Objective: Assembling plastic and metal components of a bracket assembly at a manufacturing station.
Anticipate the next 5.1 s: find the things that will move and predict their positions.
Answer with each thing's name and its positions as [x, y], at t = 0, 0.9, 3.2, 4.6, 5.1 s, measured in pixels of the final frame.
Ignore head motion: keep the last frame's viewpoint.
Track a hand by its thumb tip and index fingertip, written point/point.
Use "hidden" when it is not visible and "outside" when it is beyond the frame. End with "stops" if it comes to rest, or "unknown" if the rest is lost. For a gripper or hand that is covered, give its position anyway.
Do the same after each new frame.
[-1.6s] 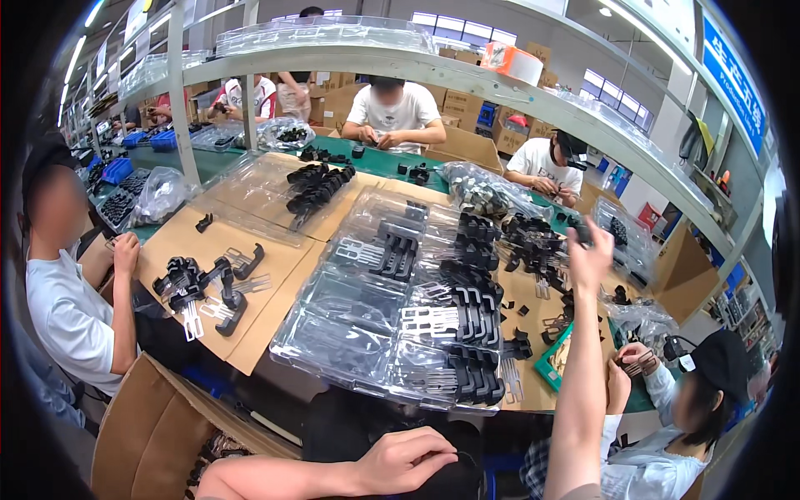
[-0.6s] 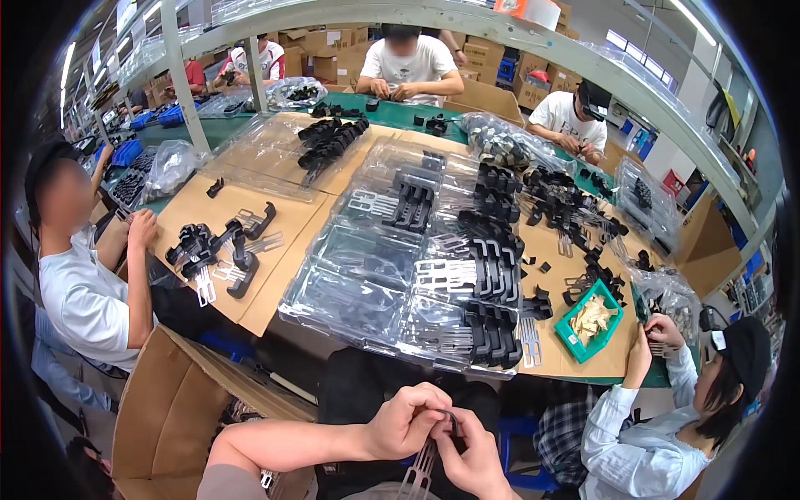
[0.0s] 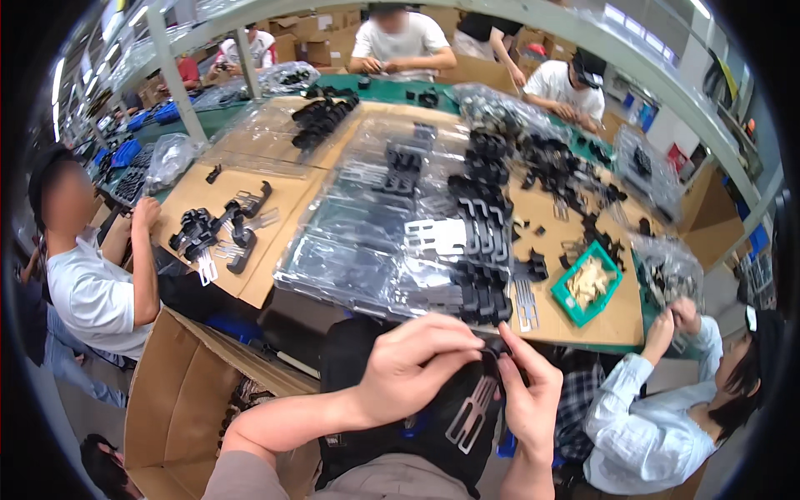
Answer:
black plastic bracket with slotted metal plate: [482, 390] [472, 391] [460, 388] stops
small black adhesive pad: [490, 349] [475, 352] [472, 354] stops
left hand: [467, 351]/[477, 344] [458, 360]/[462, 349] [456, 362]/[459, 353] [452, 365]/[457, 358] [454, 365]/[457, 361]
right hand: [502, 365]/[498, 329] [499, 393]/[478, 340] [484, 374]/[474, 344] [497, 391]/[469, 351] [500, 392]/[468, 356]

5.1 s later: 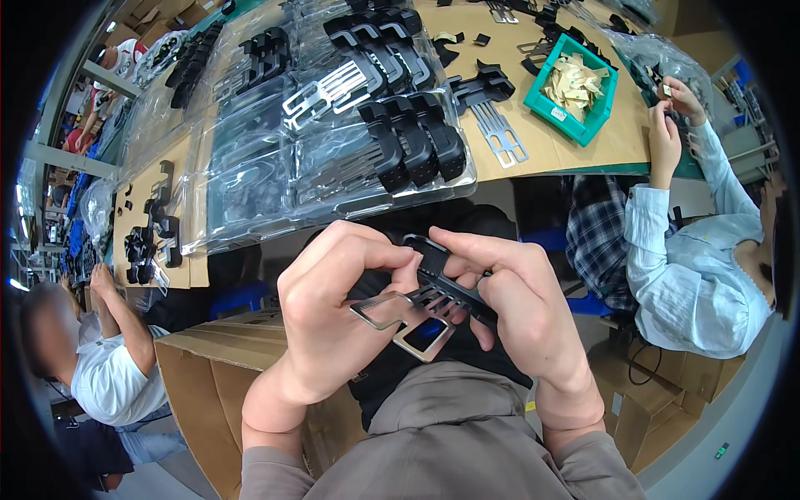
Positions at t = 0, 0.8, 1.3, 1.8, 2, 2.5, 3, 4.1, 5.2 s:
black plastic bracket with slotted metal plate: [435, 294] [431, 298] [434, 296] [436, 298] [438, 296] [439, 297] [432, 297] [447, 287] [457, 253]
small black adhesive pad: [428, 252] [425, 255] [425, 254] [427, 255] [427, 255] [427, 253] [428, 246] [435, 237] [446, 230]
left hand: [409, 268]/[407, 262] [406, 272]/[401, 265] [403, 273]/[398, 263] [402, 272]/[401, 265] [403, 273]/[402, 266] [407, 269]/[406, 262] [405, 262]/[404, 252] [394, 290]/[422, 247] [419, 265]/[431, 213]
right hand: [491, 287]/[428, 245] [489, 289]/[429, 243] [491, 291]/[430, 243] [486, 286]/[431, 242] [478, 280]/[430, 241] [451, 266]/[429, 234] [446, 261]/[433, 224] [458, 247]/[444, 210] [467, 272]/[457, 219]

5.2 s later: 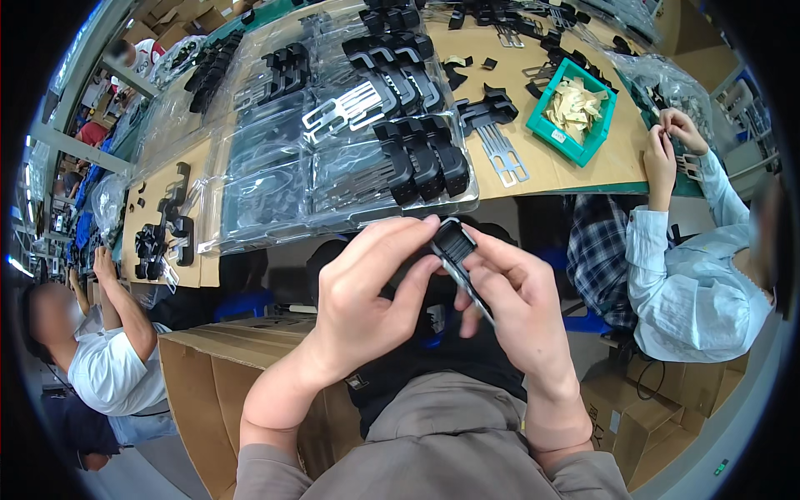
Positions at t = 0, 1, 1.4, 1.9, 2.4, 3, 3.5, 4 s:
black plastic bracket with slotted metal plate: [460, 262] [434, 319] [499, 299] [482, 325] [482, 314] [459, 264] [499, 280] [522, 294]
left hand: [424, 273]/[438, 224] [428, 274]/[434, 247] [478, 295]/[480, 292] [464, 288]/[472, 282] [455, 296]/[465, 284] [453, 316]/[469, 310] [480, 348]/[493, 316] [492, 355]/[502, 323]
right hand: [469, 281]/[461, 233] [472, 384]/[466, 265] [513, 309]/[515, 260] [510, 312]/[484, 259] [521, 263]/[469, 255] [458, 204]/[434, 266] [528, 215]/[469, 247] [564, 209]/[463, 246]

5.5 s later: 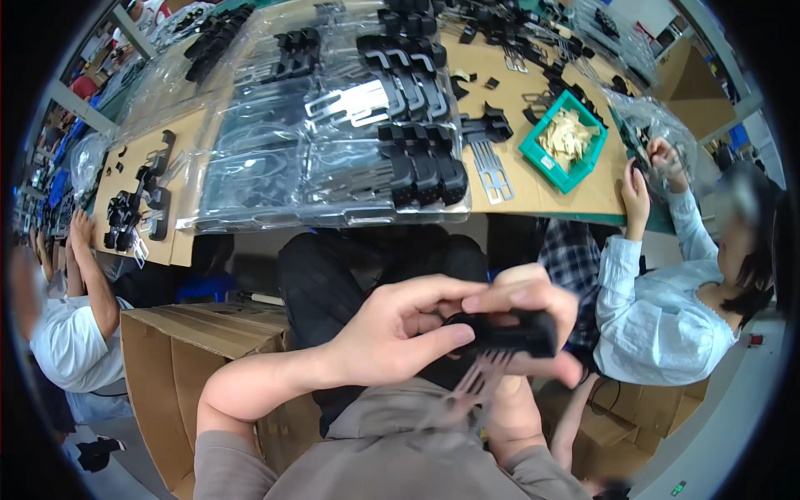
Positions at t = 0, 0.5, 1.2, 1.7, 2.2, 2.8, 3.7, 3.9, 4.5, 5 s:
black plastic bracket with slotted metal plate: [494, 350] [480, 378] [457, 376] [462, 332] [458, 332] [458, 335] [482, 170] [483, 169] [475, 162] [484, 179]
left hand: [470, 342]/[481, 298] [460, 339]/[482, 325] [440, 337]/[458, 326] [418, 308]/[427, 298] [428, 305]/[438, 288] [427, 315]/[437, 293] [457, 335]/[467, 316] [454, 335]/[467, 319] [453, 335]/[464, 323] [445, 336]/[458, 329]
right hand: [589, 392]/[510, 289] [524, 436]/[497, 342] [484, 415]/[475, 365] [496, 328]/[479, 272] [482, 318]/[482, 291] [472, 317]/[465, 288] [502, 164]/[504, 143] [502, 170]/[506, 146] [502, 151]/[498, 128] [480, 98]/[479, 96]

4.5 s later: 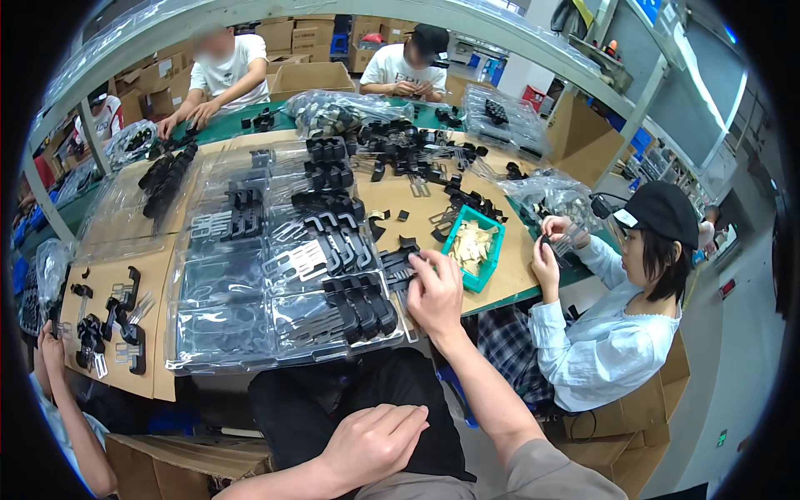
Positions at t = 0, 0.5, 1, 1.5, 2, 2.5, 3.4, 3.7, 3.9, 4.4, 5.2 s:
small black adhesive pad: hidden hidden hidden [415, 376] [414, 356] [382, 359] [395, 372] stops
tan backing paper: hidden hidden hidden [414, 381] [417, 357] [384, 361] [396, 375] [399, 374] [396, 377] stops
left hand: [419, 425]/[424, 413] [413, 428]/[422, 419] [409, 397]/[410, 377] [407, 378]/[417, 368] [403, 375]/[405, 360] [379, 379]/[380, 362] [380, 387]/[387, 375] [381, 388]/[390, 377] [381, 387]/[388, 378] [381, 392]/[389, 383] [388, 397]/[393, 387]
right hand: [422, 273]/[414, 255] [396, 227]/[396, 225] [434, 280]/[446, 268] [415, 379]/[424, 375] [424, 363]/[426, 340] [396, 375]/[407, 359] [397, 391]/[396, 373] [401, 390]/[397, 374] [400, 394]/[396, 377] [406, 387]/[397, 379] [406, 393]/[401, 375]

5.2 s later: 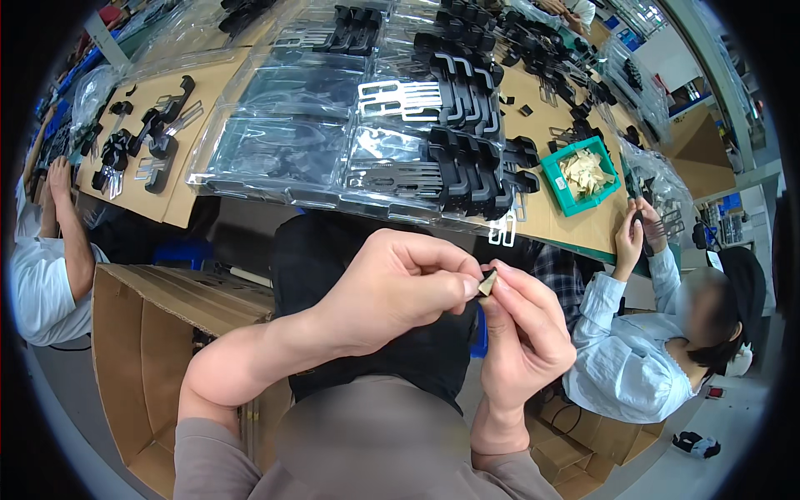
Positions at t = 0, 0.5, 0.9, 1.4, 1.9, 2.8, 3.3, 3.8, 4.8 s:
black plastic bracket with slotted metal plate: [515, 200] [515, 200] [515, 200] [515, 200] [515, 200] [515, 200] [515, 200] [538, 188] [626, 222]
small black adhesive pad: [488, 279] [480, 271] [475, 267] [474, 246] [505, 268] [478, 292] [476, 306] [491, 330] [528, 363]
tan backing paper: [488, 285] [567, 219] [601, 186] hidden hidden hidden hidden hidden hidden
left hand: [463, 300]/[475, 289] [455, 289]/[464, 287] [448, 281]/[454, 275] [446, 258]/[453, 259] [460, 277]/[470, 264] [461, 292]/[459, 289] [462, 306]/[474, 301] [517, 205]/[528, 200] [620, 219]/[650, 206]
right hand: [482, 302]/[493, 279] [477, 292]/[488, 276] [610, 191]/[603, 191] [603, 196]/[601, 176] [493, 285]/[508, 231] [485, 307]/[521, 271] [475, 311]/[481, 302] [482, 333]/[500, 327] [524, 363]/[534, 362]

